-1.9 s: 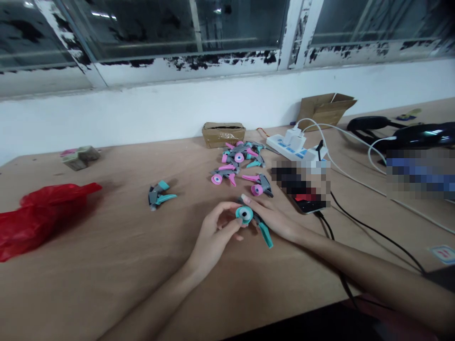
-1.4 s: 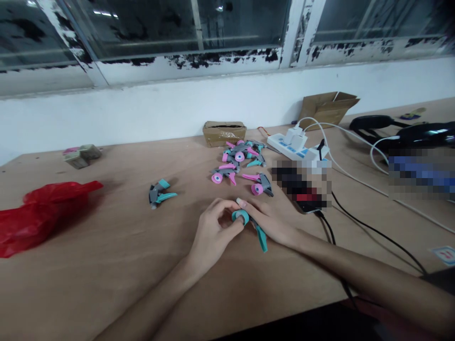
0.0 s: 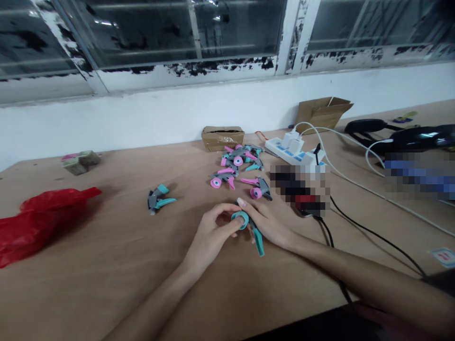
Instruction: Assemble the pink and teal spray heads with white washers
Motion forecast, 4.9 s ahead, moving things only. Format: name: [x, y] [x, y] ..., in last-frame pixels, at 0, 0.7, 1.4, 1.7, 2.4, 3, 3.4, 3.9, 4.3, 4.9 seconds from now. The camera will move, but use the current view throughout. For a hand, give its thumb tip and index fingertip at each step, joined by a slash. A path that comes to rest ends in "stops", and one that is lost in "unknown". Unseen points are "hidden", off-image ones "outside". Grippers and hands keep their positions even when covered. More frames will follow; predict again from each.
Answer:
left hand: [243, 218]/[245, 211] [242, 228]/[245, 220] [237, 228]/[246, 219] [243, 228]/[248, 216] [245, 223]/[246, 217] [244, 224]/[245, 219] [243, 226]/[241, 223] [246, 224]/[244, 219] [245, 222]/[242, 220] [249, 224]/[247, 221]
right hand: [240, 202]/[240, 219] [240, 205]/[244, 217] [241, 204]/[248, 219] [243, 203]/[251, 217] [244, 202]/[247, 214] [242, 203]/[248, 216] [241, 205]/[245, 216] [243, 203]/[246, 216] [242, 203]/[247, 216] [244, 204]/[243, 218]

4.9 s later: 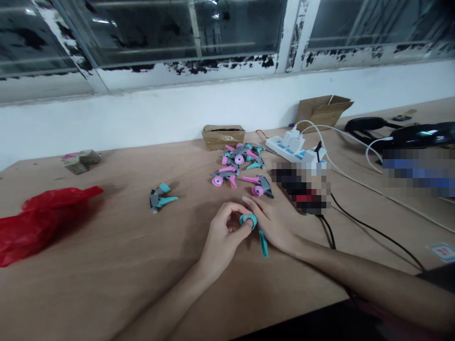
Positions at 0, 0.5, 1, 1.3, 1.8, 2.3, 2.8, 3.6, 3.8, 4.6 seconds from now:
teal and grey spray head: [255, 226] [254, 230] [255, 231] [253, 229] [253, 229] [262, 233] [261, 235] [251, 226] stops
left hand: [251, 221]/[248, 218] [250, 228]/[254, 223] [251, 227]/[257, 222] [249, 221]/[258, 220] [248, 226]/[256, 224] [253, 233]/[252, 219] [253, 236]/[259, 227] [252, 228]/[251, 221] stops
right hand: [245, 201]/[244, 215] [246, 205]/[243, 216] [246, 206]/[240, 216] [246, 206]/[244, 218] [245, 206]/[241, 218] [240, 209]/[241, 229] [245, 208]/[237, 224] [249, 232]/[236, 218] stops

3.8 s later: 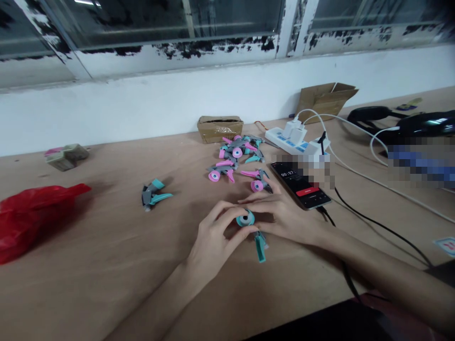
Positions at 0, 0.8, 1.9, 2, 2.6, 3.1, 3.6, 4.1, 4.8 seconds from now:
teal and grey spray head: [250, 224] [248, 226] [246, 217] [245, 217] [249, 210] [237, 203] [245, 199] stops
left hand: [252, 226]/[252, 218] [249, 225]/[249, 219] [249, 224]/[248, 213] [249, 223]/[245, 213] [250, 218]/[246, 209] [238, 211]/[234, 204] [243, 216]/[247, 203] [245, 214]/[243, 206] [244, 215]/[244, 202]
right hand: [248, 228]/[236, 218] [246, 230]/[233, 217] [249, 216]/[247, 210] [249, 216]/[247, 211] [249, 209]/[251, 211] [242, 216]/[237, 204] [248, 207]/[243, 200] stops

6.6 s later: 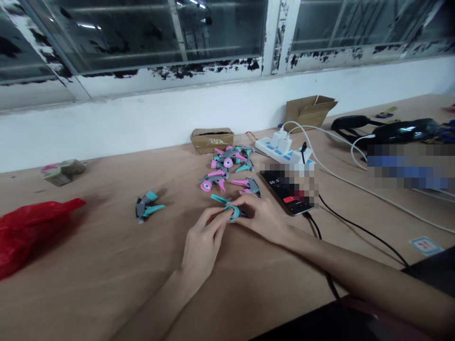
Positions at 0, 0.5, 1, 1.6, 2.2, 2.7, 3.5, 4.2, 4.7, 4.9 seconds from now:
left hand: [224, 221]/[235, 213] [221, 219]/[233, 215] [221, 219]/[232, 218] [220, 222]/[234, 218] [220, 220]/[233, 216] [225, 220]/[232, 213] [224, 220]/[233, 211] [227, 220]/[227, 202] [229, 223]/[235, 206] [229, 223]/[236, 205]
right hand: [233, 217]/[230, 209] [232, 222]/[231, 214] [231, 222]/[231, 216] [232, 221]/[229, 214] [232, 220]/[229, 214] [233, 218]/[223, 208] [231, 217]/[225, 210] [238, 223]/[219, 204] [232, 220]/[222, 212] [232, 218]/[223, 213]

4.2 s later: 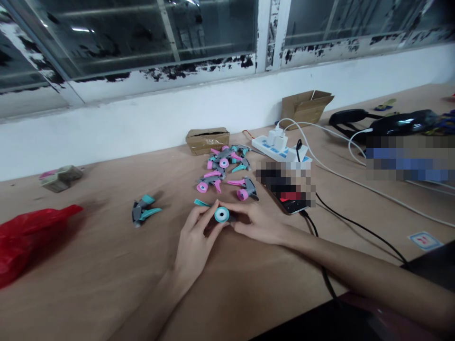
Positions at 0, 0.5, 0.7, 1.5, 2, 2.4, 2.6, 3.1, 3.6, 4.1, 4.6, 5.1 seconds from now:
teal and grey spray head: [220, 213] [223, 215] [223, 216] [223, 213] [223, 213] [225, 213] [221, 212] [213, 210] [211, 206] [213, 213] stops
left hand: [222, 222]/[222, 203] [224, 225]/[229, 207] [224, 224]/[231, 206] [226, 222]/[231, 209] [224, 222]/[230, 209] [227, 223]/[231, 216] [224, 222]/[227, 208] [217, 218]/[219, 205] [217, 213]/[195, 190] [213, 210]/[222, 213] stops
right hand: [233, 224]/[213, 207] [227, 221]/[217, 215] [227, 220]/[218, 215] [225, 215]/[217, 212] [224, 215]/[218, 209] [225, 210]/[224, 210] [224, 213]/[221, 207] [222, 217]/[221, 215] [221, 210]/[227, 209] [219, 221]/[217, 218] [223, 217]/[214, 216] [225, 210]/[215, 213]

